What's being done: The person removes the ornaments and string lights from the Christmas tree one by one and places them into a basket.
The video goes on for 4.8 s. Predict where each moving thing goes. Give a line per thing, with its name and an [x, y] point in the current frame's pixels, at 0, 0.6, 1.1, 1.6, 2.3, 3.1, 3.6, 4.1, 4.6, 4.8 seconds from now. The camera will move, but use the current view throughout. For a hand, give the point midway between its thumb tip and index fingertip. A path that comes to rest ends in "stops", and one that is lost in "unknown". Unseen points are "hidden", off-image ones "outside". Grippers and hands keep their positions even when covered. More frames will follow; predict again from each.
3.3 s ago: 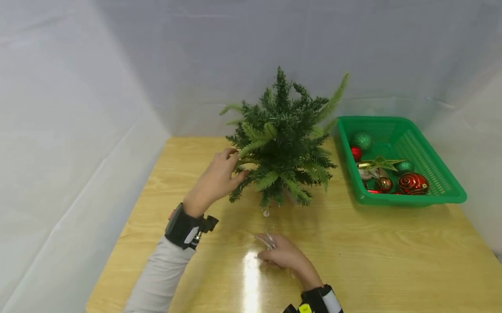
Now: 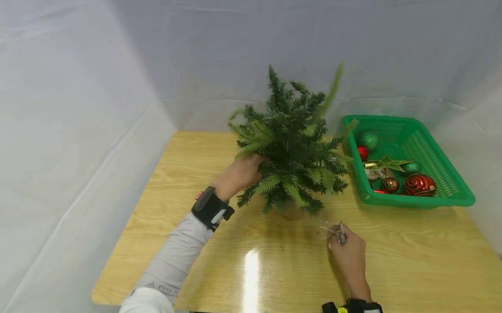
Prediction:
small artificial Christmas tree: [291, 146] [286, 139] [301, 142] [309, 143] [306, 139] stops
string lights with clear battery box: [338, 234] [306, 223] [295, 213] [285, 203] [281, 210] [274, 221] [290, 223] [307, 205] [281, 230] [283, 228]
left hand: [257, 167] [271, 166] [274, 174] [277, 176] [278, 170] stops
right hand: [321, 229] [298, 220] unknown

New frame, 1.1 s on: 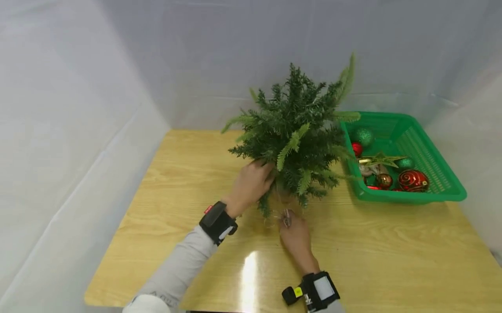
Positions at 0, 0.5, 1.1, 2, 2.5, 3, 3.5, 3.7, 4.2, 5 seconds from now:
string lights with clear battery box: [289, 210] [280, 200] [275, 207] [267, 218] [284, 219] [301, 202] [275, 227] [276, 225] [269, 225] [299, 224]

